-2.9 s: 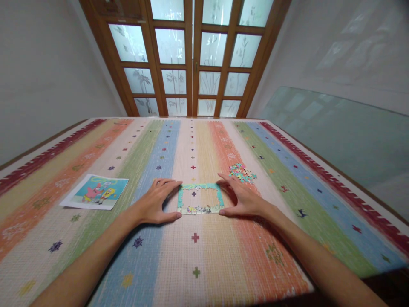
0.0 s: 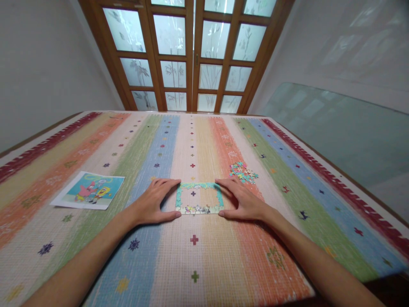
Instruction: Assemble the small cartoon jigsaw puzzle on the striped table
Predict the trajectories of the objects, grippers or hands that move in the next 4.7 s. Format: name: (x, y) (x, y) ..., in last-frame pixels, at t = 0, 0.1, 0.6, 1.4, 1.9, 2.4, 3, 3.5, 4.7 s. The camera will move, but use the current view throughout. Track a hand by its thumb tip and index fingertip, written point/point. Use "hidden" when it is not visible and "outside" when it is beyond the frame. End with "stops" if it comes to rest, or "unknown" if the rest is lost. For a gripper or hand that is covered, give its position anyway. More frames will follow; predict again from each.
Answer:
left hand: (178, 213)/(181, 183) (178, 213)/(181, 183) (179, 212)/(182, 183) (179, 211)/(182, 184) (179, 211)/(182, 184) (179, 208)/(181, 183) (175, 193)/(179, 183) stops
right hand: (221, 214)/(213, 182) (221, 214)/(213, 182) (219, 211)/(213, 184) (222, 212)/(214, 183) (222, 212)/(213, 185) (233, 182)/(228, 173) (240, 178)/(240, 177) (241, 178)/(240, 178) (232, 174)/(231, 171)

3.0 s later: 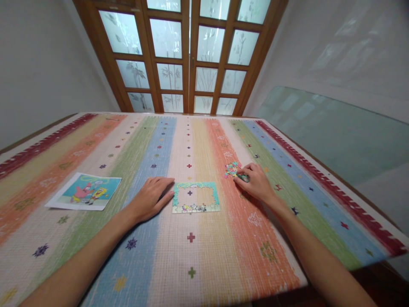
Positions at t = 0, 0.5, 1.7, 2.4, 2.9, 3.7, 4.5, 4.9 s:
dark multicolored jigsaw piece: hidden hidden hidden hidden (229, 176) (214, 194) (209, 198) (199, 200)
right hand: (235, 177)/(235, 176) (236, 177)/(235, 177) (227, 173)/(226, 170) (230, 178)/(227, 173) (230, 177)/(227, 178) (217, 192)/(214, 194) (212, 196)/(208, 197) (202, 198)/(198, 200)

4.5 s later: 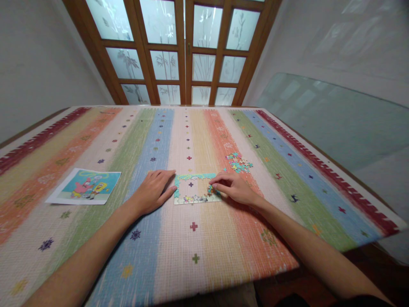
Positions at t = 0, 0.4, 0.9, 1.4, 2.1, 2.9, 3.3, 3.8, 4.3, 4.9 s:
dark multicolored jigsaw piece: (210, 188) (200, 191) stops
yellow jigsaw piece: hidden hidden hidden hidden hidden hidden hidden hidden (233, 165) (214, 183)
left hand: (174, 187)/(177, 174) (175, 187)/(177, 174) (175, 187)/(176, 174) (175, 187)/(176, 174) (176, 187)/(176, 175) (176, 187)/(176, 175) (175, 187)/(176, 175) (181, 205)/(178, 176) stops
right hand: (213, 186)/(209, 188) (203, 189)/(199, 192) (202, 189)/(197, 192) (202, 189)/(198, 191) (201, 190)/(198, 192) (200, 194)/(198, 193) (218, 171)/(214, 173) (239, 163)/(237, 164) (234, 167)/(235, 169) (218, 180)/(214, 183)

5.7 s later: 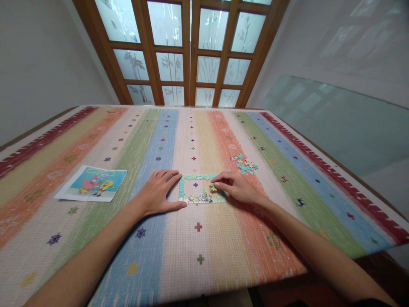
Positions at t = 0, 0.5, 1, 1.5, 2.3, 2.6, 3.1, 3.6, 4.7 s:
yellow jigsaw piece: (212, 187) (212, 185) (214, 188) (214, 188) (216, 186) (226, 179) (235, 182) stops
right hand: (215, 185)/(211, 186) (216, 183)/(209, 186) (217, 185)/(211, 187) (217, 184)/(210, 185) (218, 183)/(211, 185) (228, 178)/(224, 179) (238, 181)/(238, 184) (233, 160)/(232, 158) (237, 159)/(240, 163)

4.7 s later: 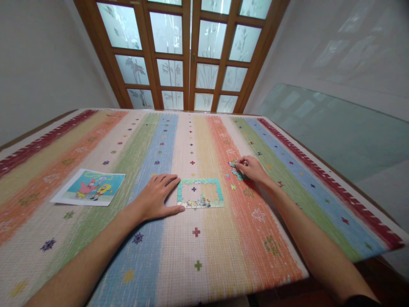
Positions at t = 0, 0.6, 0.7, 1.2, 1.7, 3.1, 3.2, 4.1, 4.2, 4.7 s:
turquoise jigsaw piece: (234, 165) (234, 165) (234, 166) (232, 165) (220, 191) (220, 187) (220, 186) (213, 190) stops
right hand: (235, 164)/(238, 168) (236, 166)/(236, 168) (236, 167)/(235, 169) (232, 162)/(234, 168) (218, 188)/(222, 194) (221, 183)/(216, 187) (221, 184)/(216, 187) (214, 193)/(214, 191) stops

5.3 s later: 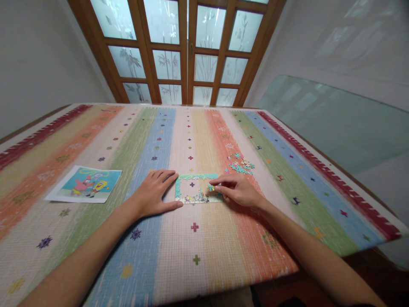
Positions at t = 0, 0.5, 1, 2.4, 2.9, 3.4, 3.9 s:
turquoise jigsaw piece: (211, 188) (209, 186) (209, 185) (202, 185) (200, 187) stops
right hand: (213, 190)/(208, 187) (212, 191)/(209, 187) (212, 189)/(209, 186) (206, 187)/(202, 186) (204, 187)/(200, 187) (204, 187)/(198, 187) (206, 191)/(200, 193)

